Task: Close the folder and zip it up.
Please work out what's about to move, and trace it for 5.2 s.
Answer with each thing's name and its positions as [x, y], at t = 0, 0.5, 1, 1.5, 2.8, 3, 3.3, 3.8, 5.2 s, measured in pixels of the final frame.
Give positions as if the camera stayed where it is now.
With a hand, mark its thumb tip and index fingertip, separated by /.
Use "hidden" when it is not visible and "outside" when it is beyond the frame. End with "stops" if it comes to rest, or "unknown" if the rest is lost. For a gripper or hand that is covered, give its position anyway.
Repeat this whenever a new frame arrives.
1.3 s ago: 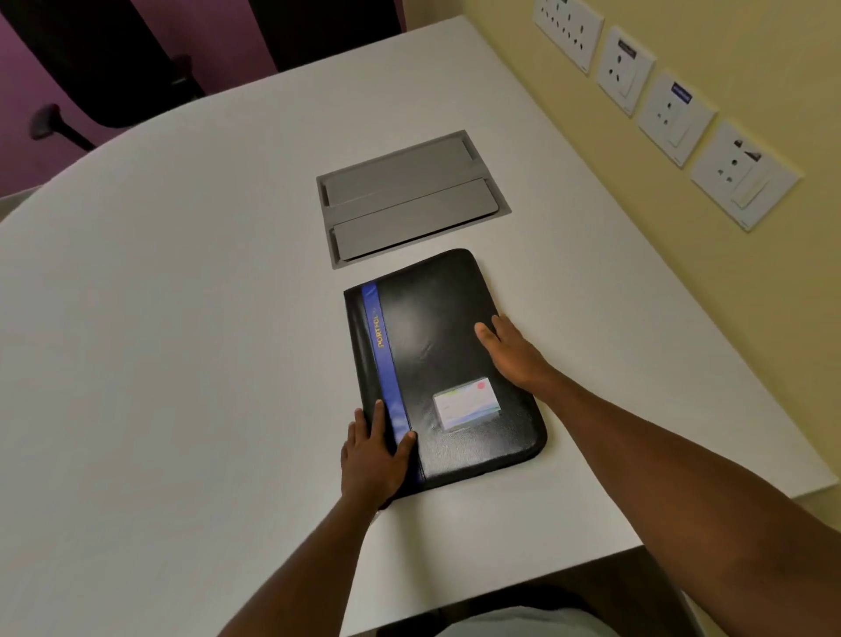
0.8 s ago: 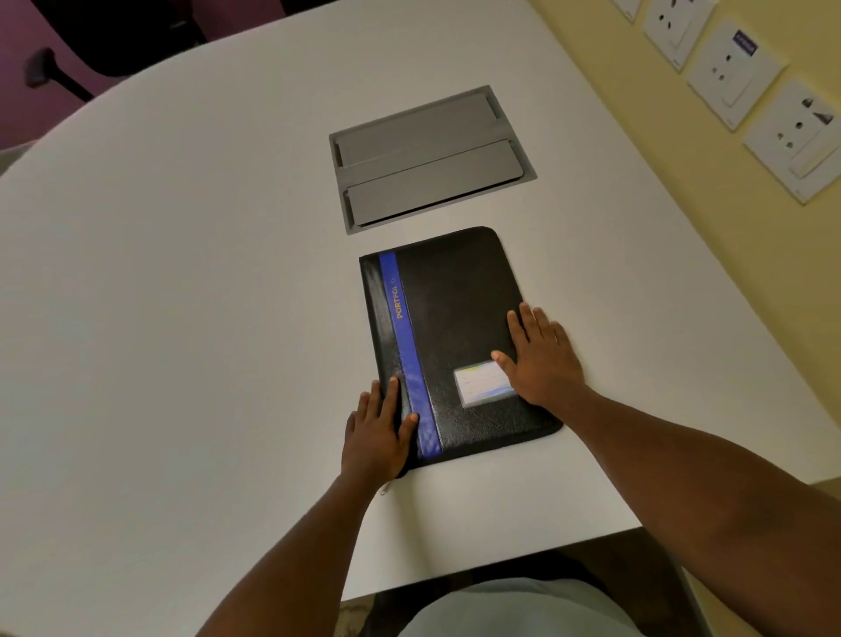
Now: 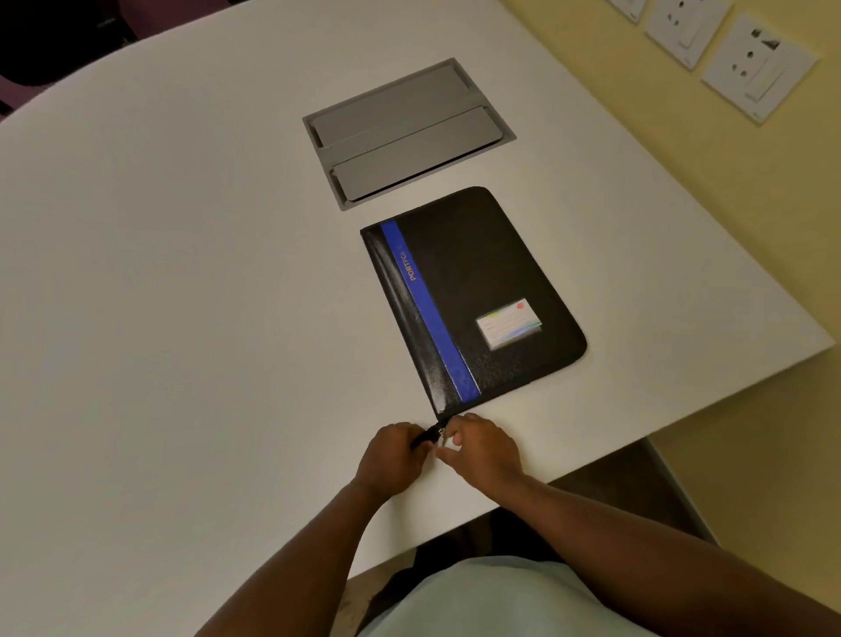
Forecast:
black zip folder with blue stripe: [469, 296] [468, 301] [465, 305] [467, 305] [466, 295] [463, 291] [459, 288] [457, 286] [441, 282]
left hand: [425, 438]/[424, 445] [413, 435]/[416, 436] [391, 430]/[392, 431] [372, 431]/[365, 418] [454, 321]/[408, 253] [452, 319]/[404, 253] [447, 315]/[398, 254] [440, 322]/[394, 255] [418, 317]/[381, 253]
right hand: [433, 445]/[445, 435] [467, 423]/[472, 425] [585, 369]/[591, 381] [562, 324]/[567, 318] [476, 182]/[477, 181] [463, 183]/[464, 179] [455, 180]/[460, 180] [408, 193]/[413, 192] [356, 205]/[353, 209]

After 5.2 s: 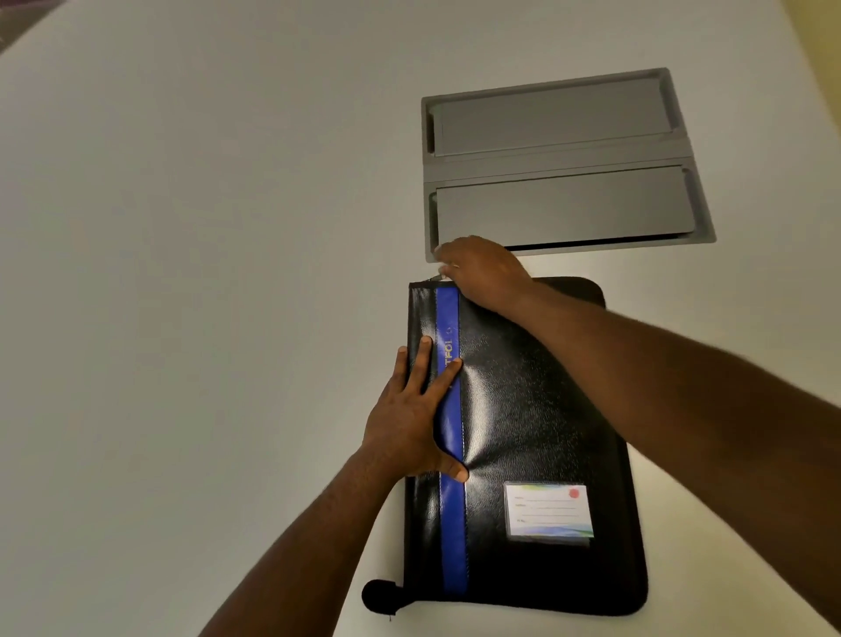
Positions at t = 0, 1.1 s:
left hand: [472, 478]/[456, 357] [463, 454]/[427, 393]
right hand: [447, 269]/[442, 268] [564, 424]/[610, 373]

